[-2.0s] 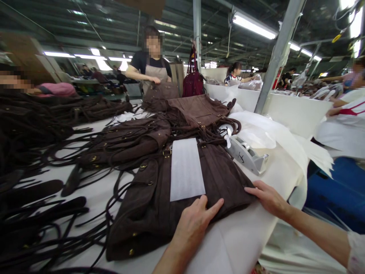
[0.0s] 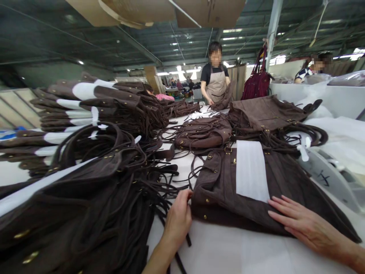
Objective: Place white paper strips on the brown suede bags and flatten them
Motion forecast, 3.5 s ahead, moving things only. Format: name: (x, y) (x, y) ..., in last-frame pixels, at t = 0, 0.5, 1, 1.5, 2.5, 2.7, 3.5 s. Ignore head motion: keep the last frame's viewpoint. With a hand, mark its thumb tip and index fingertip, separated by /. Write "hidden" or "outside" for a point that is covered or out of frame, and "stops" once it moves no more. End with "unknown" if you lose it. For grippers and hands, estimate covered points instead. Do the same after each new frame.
brown suede bag: (262, 190) (262, 190) (261, 188) (257, 186) (251, 185) (253, 186) (254, 187)
left hand: (187, 204)/(195, 195) (198, 203)/(202, 206) (197, 222)/(200, 203) (235, 231)/(243, 206) (247, 226)/(248, 212) (250, 225)/(259, 217) (250, 225)/(259, 216)
right hand: (286, 224)/(269, 214) (289, 226)/(272, 217) (290, 229)/(273, 222) (289, 228)/(272, 222) (295, 222)/(276, 219) (296, 227)/(277, 218) (283, 267)/(264, 254)

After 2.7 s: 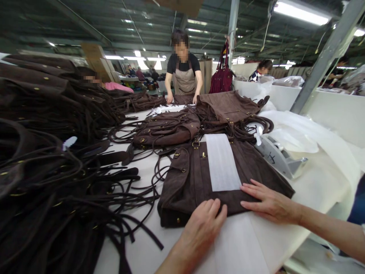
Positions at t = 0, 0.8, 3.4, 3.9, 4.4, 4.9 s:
brown suede bag: (221, 181) (221, 182) hidden hidden (219, 189) (227, 185)
white paper strip: (222, 162) (222, 162) hidden hidden (212, 165) (216, 172)
right hand: (257, 210)/(242, 206) (249, 252)/(233, 246) unknown

